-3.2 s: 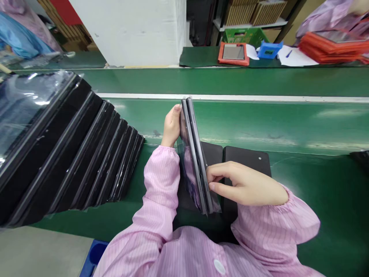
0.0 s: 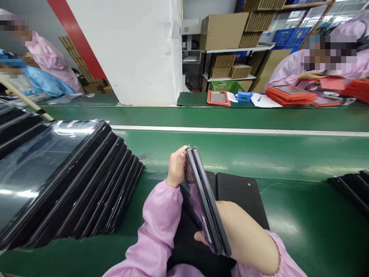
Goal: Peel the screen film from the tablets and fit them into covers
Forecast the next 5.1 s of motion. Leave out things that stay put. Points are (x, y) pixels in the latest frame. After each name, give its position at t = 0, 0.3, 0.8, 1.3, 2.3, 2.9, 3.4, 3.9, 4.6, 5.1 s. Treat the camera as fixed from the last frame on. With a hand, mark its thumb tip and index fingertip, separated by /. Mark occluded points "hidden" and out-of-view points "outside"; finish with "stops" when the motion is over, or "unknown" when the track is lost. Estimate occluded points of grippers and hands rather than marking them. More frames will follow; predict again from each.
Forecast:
grey tablet in clear film: (212, 200) (224, 190) (195, 224) (193, 201) (201, 189) (193, 192) (187, 190) (204, 198) (245, 220) (246, 216)
grey tablet in clear film: (200, 202) (212, 195) (190, 249) (181, 208) (171, 170) hidden hidden (170, 202) (173, 187) (182, 192)
left hand: (180, 152)/(188, 162) (193, 150)/(198, 159) (163, 205)/(172, 200) (161, 201)/(177, 194) (191, 227)/(192, 207) (186, 223)/(186, 207) (182, 216)/(181, 200) (177, 210)/(174, 199) (169, 203)/(170, 202) (181, 217)/(179, 201)
right hand: (202, 229)/(204, 230) (209, 227)/(213, 220) (208, 212)/(201, 223) (208, 202)/(209, 191) outside (235, 199)/(235, 203) (206, 222)/(209, 211) (247, 219)/(238, 208) (241, 265)/(224, 250) (231, 257)/(225, 232)

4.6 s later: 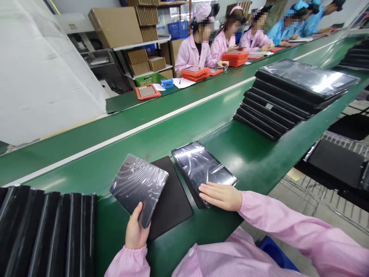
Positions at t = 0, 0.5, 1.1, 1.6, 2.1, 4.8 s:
grey tablet in clear film: (203, 169) (203, 167) (204, 166) (204, 166) (204, 166) (245, 124)
grey tablet in clear film: (138, 188) (148, 186) (147, 184) (156, 177) (156, 178) hidden
left hand: (143, 204)/(143, 201) (156, 205)/(152, 195) (163, 205)/(158, 194) (165, 205)/(164, 196) (164, 204)/(164, 203) unknown
right hand: (211, 198)/(198, 199) (204, 199)/(195, 187) (162, 180)/(162, 185) (163, 275)/(174, 263) (145, 259)/(152, 260) (287, 124)/(287, 125)

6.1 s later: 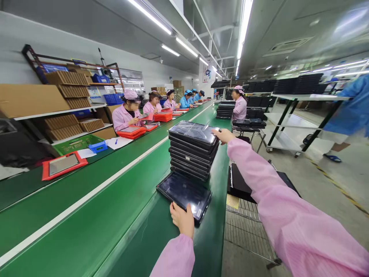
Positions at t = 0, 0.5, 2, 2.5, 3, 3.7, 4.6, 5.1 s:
grey tablet in clear film: (184, 195) (193, 192) stops
left hand: (184, 206)/(174, 202) (168, 133)/(163, 131) (158, 143)/(164, 141) (162, 134)/(168, 139) (162, 143)/(171, 146) (158, 130)/(166, 129) (164, 125)/(171, 128) (164, 125)/(170, 131)
right hand: (213, 130)/(216, 132) (196, 148)/(211, 138) (225, 147)/(222, 143) (217, 135)/(211, 140) (216, 133)/(211, 135) (215, 134)/(216, 129) (216, 130)/(216, 129) (219, 130)/(215, 129)

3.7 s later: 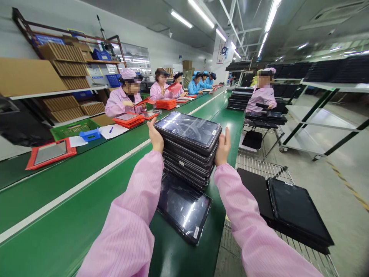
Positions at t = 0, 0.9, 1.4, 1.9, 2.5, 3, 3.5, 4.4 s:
left hand: (148, 124)/(160, 122) (155, 117)/(165, 122) (155, 117)/(165, 125) (154, 123)/(166, 132) (154, 122)/(164, 128) (157, 121)/(163, 123) unknown
right hand: (223, 135)/(225, 127) (225, 130)/(225, 127) (228, 130)/(224, 127) (229, 130)/(224, 127) (229, 128)/(222, 127) (231, 129)/(223, 125) (228, 148)/(238, 129) (209, 150)/(207, 133)

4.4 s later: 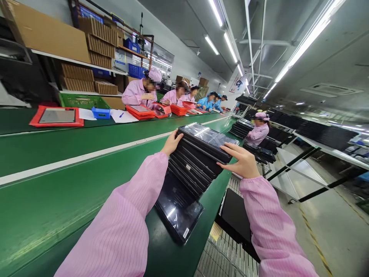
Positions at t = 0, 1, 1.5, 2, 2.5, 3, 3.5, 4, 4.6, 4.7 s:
grey tablet in clear film: (178, 210) (178, 210) (178, 210) (168, 197) (166, 193) (169, 187) stops
left hand: (182, 134)/(183, 130) (182, 131)/(180, 129) (132, 190)/(126, 177) unknown
right hand: (217, 163)/(219, 149) (232, 154)/(234, 148) (216, 191)/(227, 186) (166, 223)/(178, 204) (167, 216)/(175, 199) outside/(70, 264) unknown

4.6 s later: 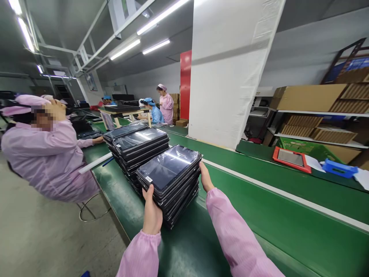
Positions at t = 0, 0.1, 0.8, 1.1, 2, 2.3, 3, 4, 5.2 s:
small stack of film-covered tablets: (169, 168) (171, 170) (174, 185) (218, 233) (218, 257) outside outside outside outside
clear screen film with label: hidden hidden hidden hidden hidden hidden (222, 266) (224, 270) (205, 244)
left hand: (151, 184)/(150, 179) (147, 187)/(150, 181) (148, 191)/(152, 187) (189, 256)/(172, 219) (194, 231)/(189, 225) (225, 268)/(214, 255) (217, 251)/(205, 227) outside/(202, 255) (181, 270)/(183, 274)
right hand: (201, 161)/(195, 160) (205, 167)/(198, 164) (214, 175)/(203, 180) (274, 211)/(251, 209) (245, 276)/(251, 263) outside/(261, 273) outside outside outside

